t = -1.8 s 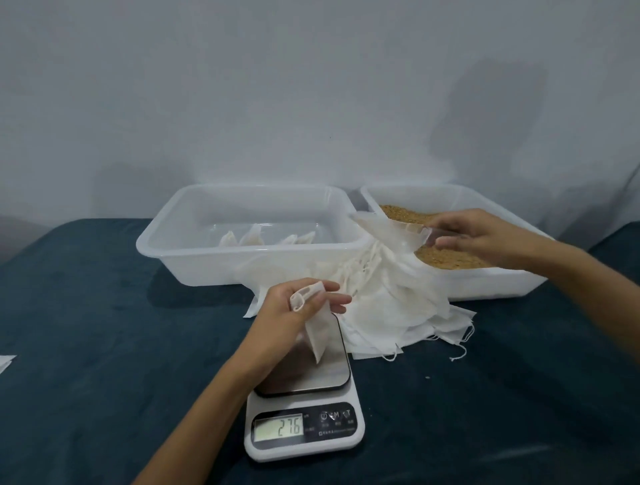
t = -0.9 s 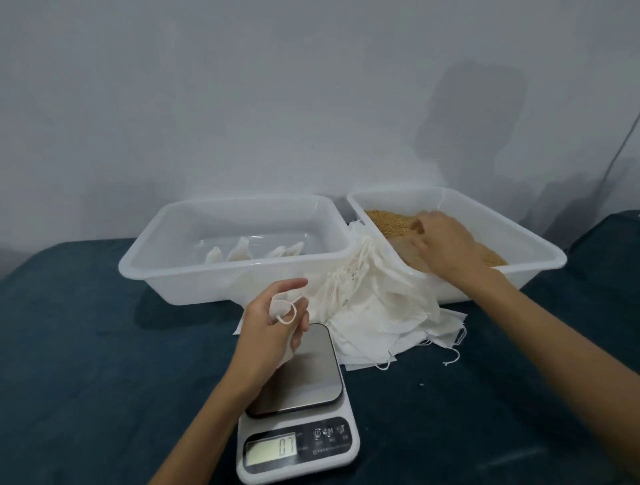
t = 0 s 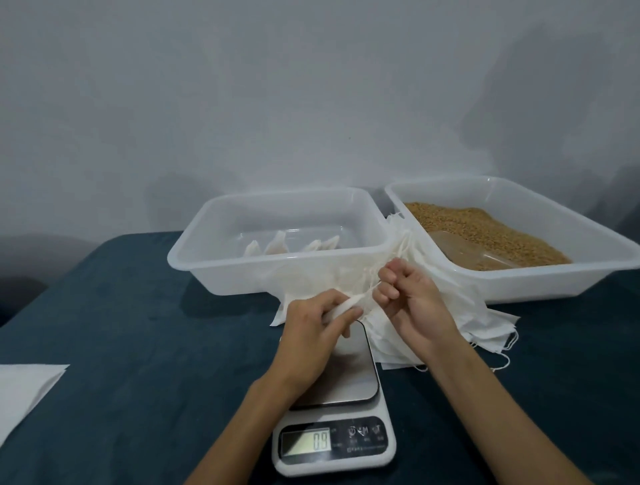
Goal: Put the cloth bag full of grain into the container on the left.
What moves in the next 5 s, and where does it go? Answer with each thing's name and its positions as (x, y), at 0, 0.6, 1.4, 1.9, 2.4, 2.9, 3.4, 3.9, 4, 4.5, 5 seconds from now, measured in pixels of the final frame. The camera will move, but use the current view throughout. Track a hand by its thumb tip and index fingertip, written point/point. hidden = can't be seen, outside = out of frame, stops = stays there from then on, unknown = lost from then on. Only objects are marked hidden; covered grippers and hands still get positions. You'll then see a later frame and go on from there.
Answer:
small white drawstring cloth bag: (342, 313) (331, 236) (364, 245) stops
small white drawstring cloth bag: hidden hidden hidden (411, 337) (385, 295) (342, 289) (341, 287) (349, 292) (347, 288) (341, 286) (336, 273)
left hand: (358, 307)/(354, 315) (329, 225)/(327, 230) (423, 336)/(408, 308) (406, 341)/(405, 342) (382, 282)/(381, 283) (319, 272)/(326, 275) (311, 282)/(305, 281) (346, 301)/(347, 302) (355, 295)/(343, 300) (339, 287)/(343, 299) (330, 282)/(327, 269)
right hand: (383, 269)/(392, 271) (449, 239)/(420, 252) (514, 240)/(466, 256) (508, 238)/(460, 257) (474, 233)/(454, 259) (361, 297)/(359, 300) (361, 293)/(363, 293) (352, 286)/(349, 289) (349, 292)/(344, 285) (350, 288)/(340, 283) (352, 291)/(353, 281)

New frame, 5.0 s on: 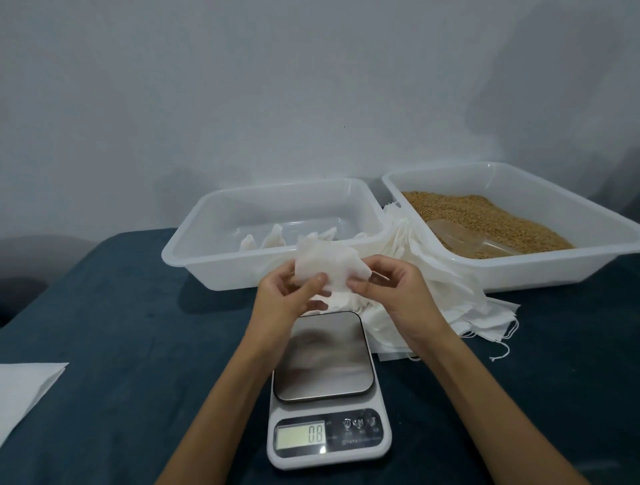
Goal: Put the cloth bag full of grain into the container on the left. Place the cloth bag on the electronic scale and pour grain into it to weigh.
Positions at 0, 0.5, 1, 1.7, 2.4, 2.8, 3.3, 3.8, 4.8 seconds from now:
clear plastic scoop: (465, 239) (465, 239) (465, 239) (465, 239) (465, 239) (465, 239) (465, 239) (465, 239) (485, 217)
small white drawstring cloth bag: (329, 265) (328, 272) (326, 280) (336, 279) (328, 281) (333, 277) (334, 302) (340, 317) (327, 309)
left hand: (324, 275)/(321, 261) (328, 284)/(328, 270) (309, 268)/(315, 277) (305, 265)/(314, 273) (303, 270)/(305, 259) (294, 261)/(300, 257) (359, 306)/(358, 279) (369, 317)/(361, 298) (359, 306)/(351, 293)
right hand: (346, 283)/(346, 272) (349, 274)/(355, 280) (348, 272)/(351, 289) (356, 266)/(350, 282) (348, 272)/(357, 300) (361, 259)/(358, 293) (334, 241)/(339, 294) (357, 179)/(366, 241) (521, 229)/(522, 227)

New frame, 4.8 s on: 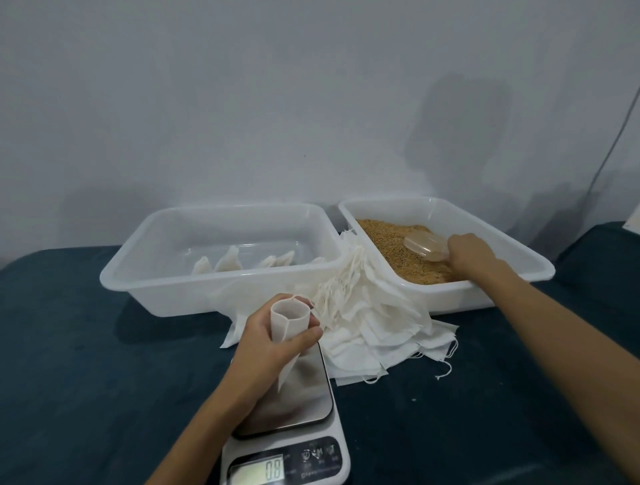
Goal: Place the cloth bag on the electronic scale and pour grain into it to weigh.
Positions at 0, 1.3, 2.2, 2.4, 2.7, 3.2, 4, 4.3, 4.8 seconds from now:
clear plastic scoop: (428, 246) (410, 229) (346, 283) (344, 285) (344, 287) (337, 289) stops
left hand: (320, 331)/(312, 318) (318, 329)/(310, 315) (321, 335)/(310, 314) (323, 337)/(311, 313) (323, 336)/(312, 312) (325, 337)/(313, 309) stops
right hand: (457, 258)/(457, 256) (435, 242)/(439, 235) (390, 274)/(377, 260) (391, 273)/(375, 257) (396, 270)/(378, 254) (390, 268)/(372, 251) (388, 265)/(369, 249) stops

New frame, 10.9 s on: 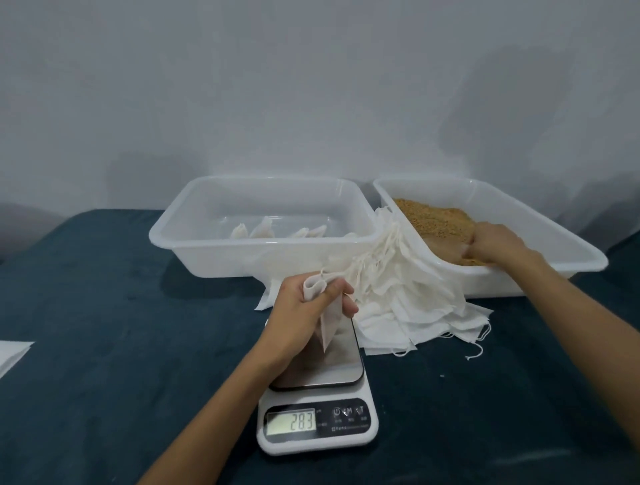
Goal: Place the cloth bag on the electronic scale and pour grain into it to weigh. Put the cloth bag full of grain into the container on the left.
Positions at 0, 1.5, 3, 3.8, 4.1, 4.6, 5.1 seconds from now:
small white drawstring cloth bag: (326, 312) (319, 292) (255, 231) stops
small white drawstring cloth bag: hidden hidden hidden (341, 241) (330, 263) (330, 255) (320, 256)
left hand: (340, 279)/(347, 296) (345, 288)/(336, 265) (390, 296)/(381, 283) (319, 249)/(321, 255) (316, 248)/(318, 256) (304, 252)/(305, 259) (303, 254)/(291, 237)
right hand: (467, 255)/(478, 250) (353, 239)/(352, 245) (458, 207)/(435, 213) (374, 223)/(365, 225) (345, 251)/(338, 249) (352, 248)/(360, 257) (343, 255)/(352, 248)

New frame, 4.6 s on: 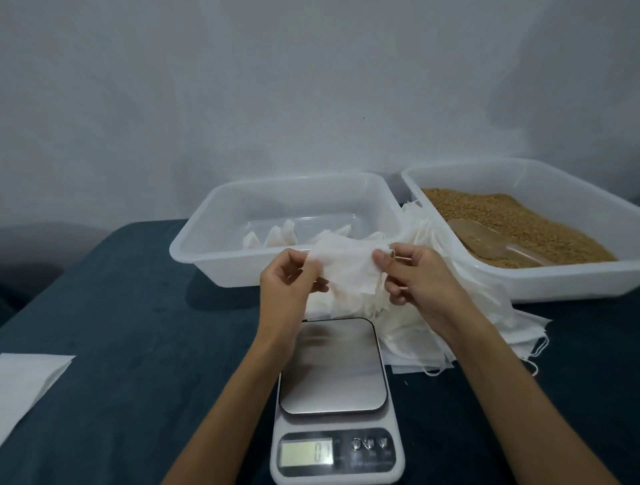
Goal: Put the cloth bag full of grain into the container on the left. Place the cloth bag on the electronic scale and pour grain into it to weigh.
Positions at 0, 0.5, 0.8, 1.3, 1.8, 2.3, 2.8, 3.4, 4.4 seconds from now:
small white drawstring cloth bag: (346, 263) (335, 265) (344, 265) (335, 267) (342, 249) (343, 259) (331, 273) (331, 275) (345, 269)
left hand: (319, 261)/(319, 269) (317, 263)/(301, 247) (341, 273)/(345, 275) (326, 264)/(324, 269) (331, 253)/(305, 228) (334, 264)/(335, 265) (299, 247)/(309, 259) (313, 262)/(321, 269) (321, 252)/(341, 267)
right hand: (371, 255)/(380, 264) (361, 262)/(370, 254) (353, 267)/(360, 266) (359, 268)/(346, 266) (366, 245)/(353, 245) (362, 246)/(359, 259) (345, 265)/(339, 279) (343, 262)/(351, 286) (369, 239)/(370, 273)

